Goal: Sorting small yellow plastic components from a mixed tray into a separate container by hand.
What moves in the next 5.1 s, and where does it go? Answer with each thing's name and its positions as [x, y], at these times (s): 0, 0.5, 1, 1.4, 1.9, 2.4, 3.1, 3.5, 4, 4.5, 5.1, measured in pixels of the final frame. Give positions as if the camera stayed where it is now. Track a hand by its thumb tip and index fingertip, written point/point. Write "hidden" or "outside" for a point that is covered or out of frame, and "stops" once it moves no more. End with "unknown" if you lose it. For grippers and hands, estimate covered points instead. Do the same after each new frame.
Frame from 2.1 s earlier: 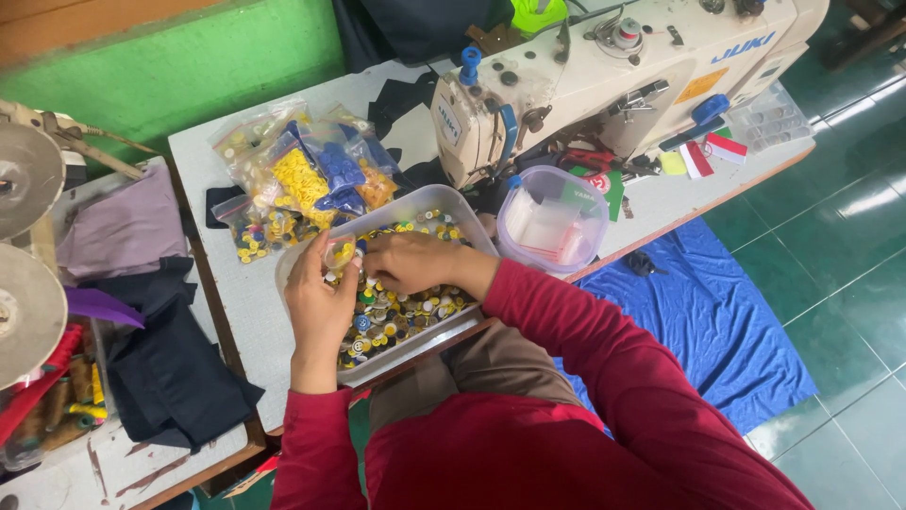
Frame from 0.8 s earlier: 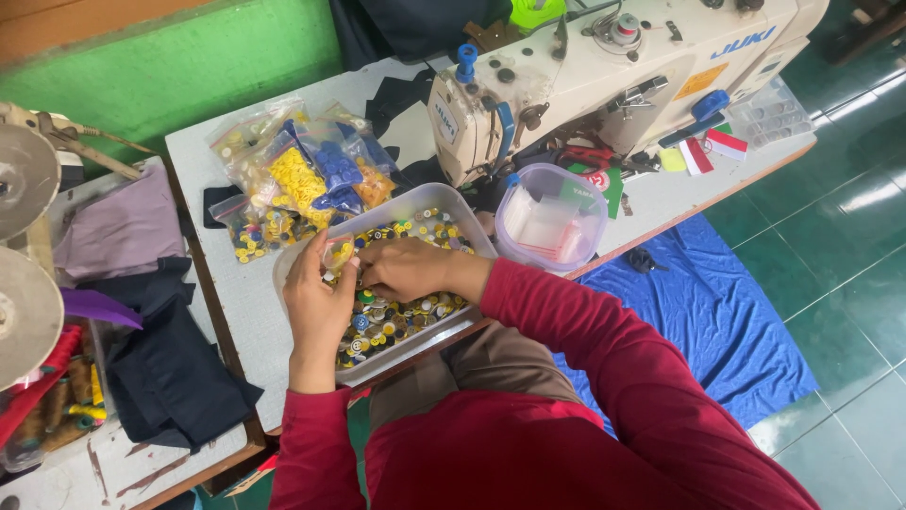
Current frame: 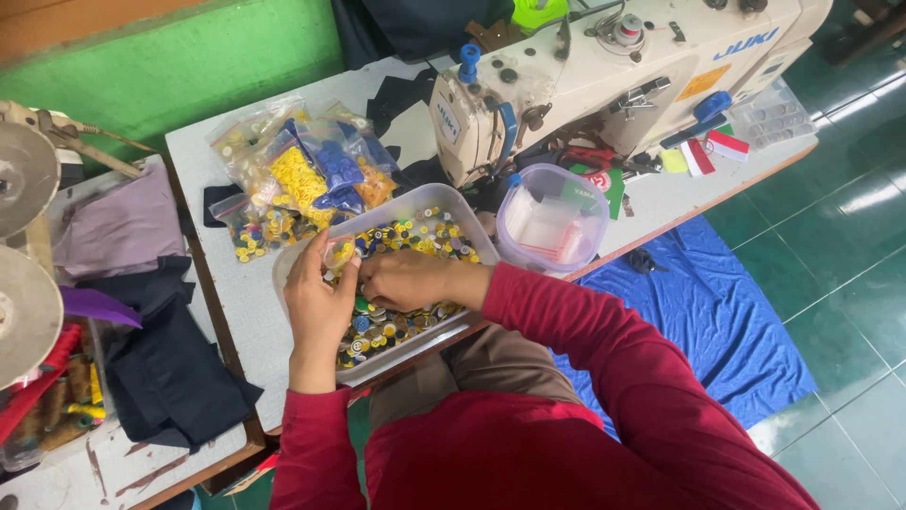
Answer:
right hand: [375, 303]/[380, 300] [368, 305]/[372, 299] [372, 313]/[378, 308] [368, 302]/[375, 300] [350, 241]/[350, 245] [344, 273]/[345, 274] [401, 258]/[399, 263] [419, 244]/[419, 244] [422, 260]/[422, 245] [397, 251]/[396, 250] [367, 228]/[358, 226]

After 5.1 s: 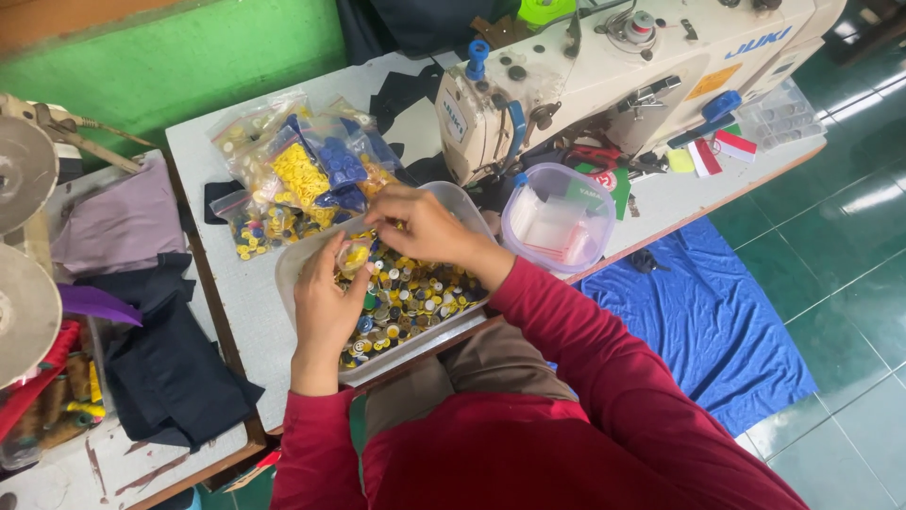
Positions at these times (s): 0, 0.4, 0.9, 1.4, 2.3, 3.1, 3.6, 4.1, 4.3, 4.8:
left hand: [372, 266]/[343, 234] [363, 264]/[332, 232] [362, 263]/[332, 230] [364, 264]/[333, 230] [365, 263]/[333, 231] [365, 263]/[333, 229] [372, 264]/[342, 234] [372, 267]/[344, 236] [364, 260]/[329, 229] [362, 257]/[324, 224]
right hand: [371, 226]/[362, 224] [419, 241]/[406, 231] [410, 241]/[390, 236] [409, 247]/[409, 247] [401, 243]/[396, 239] [398, 265]/[395, 265] [372, 230]/[367, 228] [357, 243]/[346, 239] [373, 250]/[366, 249] [391, 271]/[387, 272]

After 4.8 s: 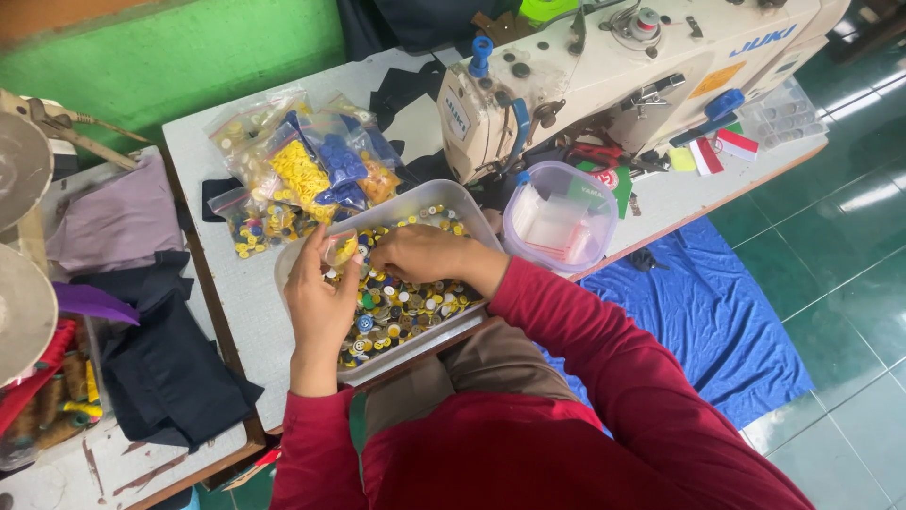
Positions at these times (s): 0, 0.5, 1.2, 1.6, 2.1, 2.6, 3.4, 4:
left hand: [360, 256]/[322, 223] [361, 257]/[325, 224] [364, 259]/[328, 225] [363, 259]/[329, 224] [364, 258]/[329, 224] [364, 260]/[331, 225] [371, 265]/[338, 231] [365, 261]/[330, 226]
right hand: [389, 270]/[385, 271] [384, 275]/[381, 279] [381, 278]/[386, 278] [381, 277]/[383, 277] [384, 277]/[386, 279] [395, 270]/[398, 270] [361, 230]/[355, 225] [389, 235]/[381, 239]

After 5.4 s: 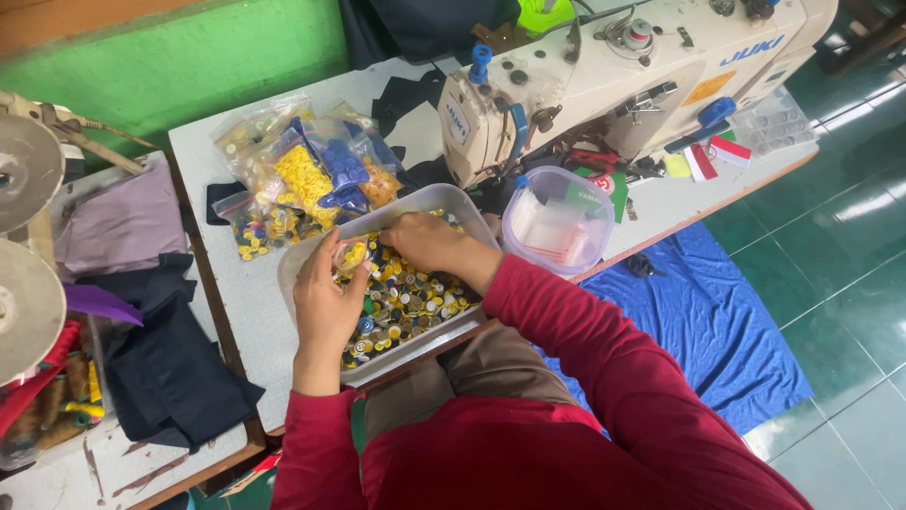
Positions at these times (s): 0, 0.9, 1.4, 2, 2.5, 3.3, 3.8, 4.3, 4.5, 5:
right hand: [406, 240]/[388, 245] [360, 253]/[347, 244] [362, 238]/[349, 233] [420, 230]/[411, 226] [416, 237]/[395, 239] [399, 233]/[392, 236] [363, 245]/[349, 238] [406, 247]/[405, 245] [403, 243]/[403, 243] [405, 249]/[405, 252]

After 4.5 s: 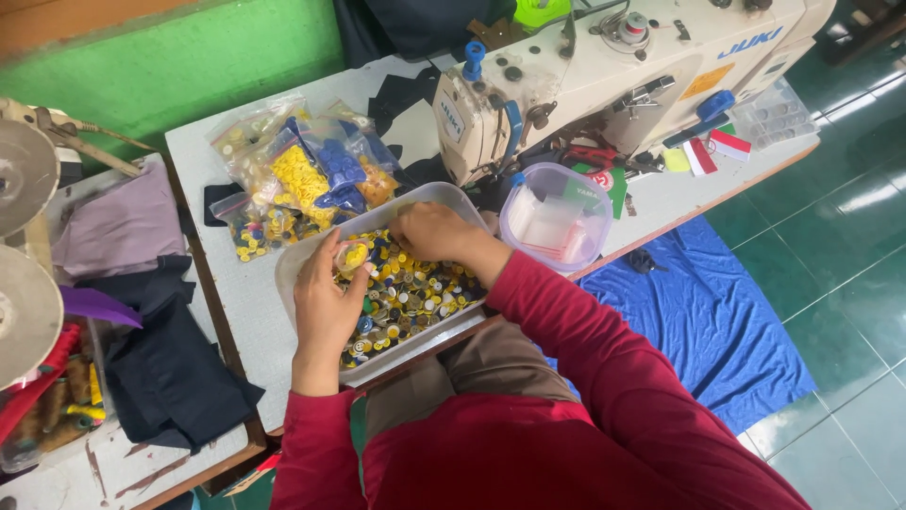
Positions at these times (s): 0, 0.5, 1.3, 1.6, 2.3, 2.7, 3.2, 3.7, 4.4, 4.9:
small clear zip bag of yellow buttons: [353, 255] [352, 256] [354, 256] [349, 260] [355, 256] [355, 255] [355, 255] [343, 257] [345, 262] [368, 269]
left hand: [369, 265]/[337, 229] [369, 265]/[337, 229] [372, 266]/[340, 231] [367, 271]/[340, 233] [372, 267]/[341, 232] [372, 266]/[341, 231] [373, 266]/[341, 232] [356, 262]/[325, 224] [341, 270]/[308, 219] [349, 275]/[326, 219]
right hand: [402, 242]/[402, 242] [404, 248]/[403, 252] [367, 229]/[370, 228] [355, 270]/[355, 269] [426, 229]/[425, 227] [400, 237]/[399, 233] [369, 224]/[366, 221] [415, 236]/[412, 232] [402, 230]/[397, 228] [363, 259]/[362, 248]

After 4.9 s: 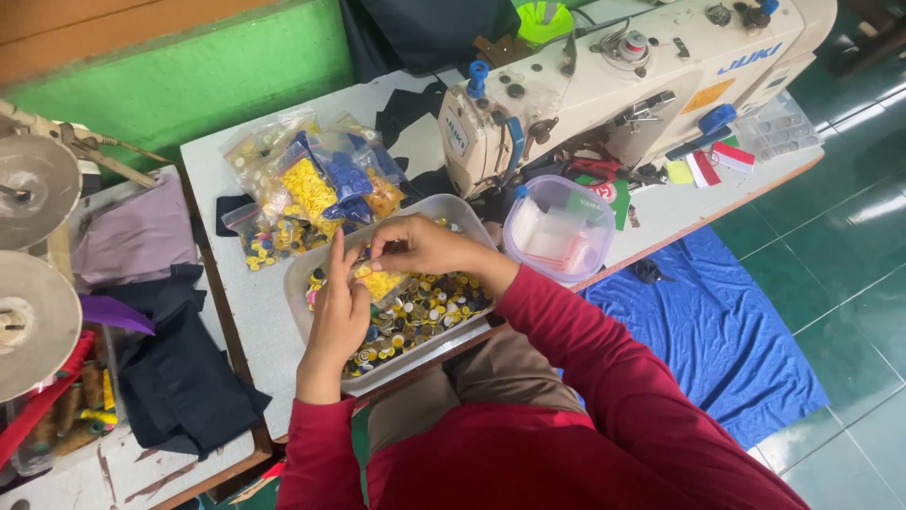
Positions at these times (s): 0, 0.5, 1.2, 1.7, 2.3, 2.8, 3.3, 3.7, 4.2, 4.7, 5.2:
left hand: [356, 285]/[334, 231] [369, 268]/[370, 258] [363, 269]/[358, 253] [358, 267]/[351, 251] [372, 268]/[360, 259] [357, 266]/[356, 265] [372, 268]/[365, 267] [372, 270]/[367, 268] [373, 270]/[368, 270] [366, 265]/[357, 269] [369, 264]/[359, 269]
right hand: [370, 269]/[369, 259] [377, 267]/[373, 254] [370, 251]/[366, 242] [378, 256]/[371, 252] [368, 255]/[358, 248] [380, 256]/[380, 244] [376, 269]/[373, 261] [380, 263]/[380, 261] [380, 264]/[383, 262] [380, 262]/[386, 252] [377, 258]/[381, 250]

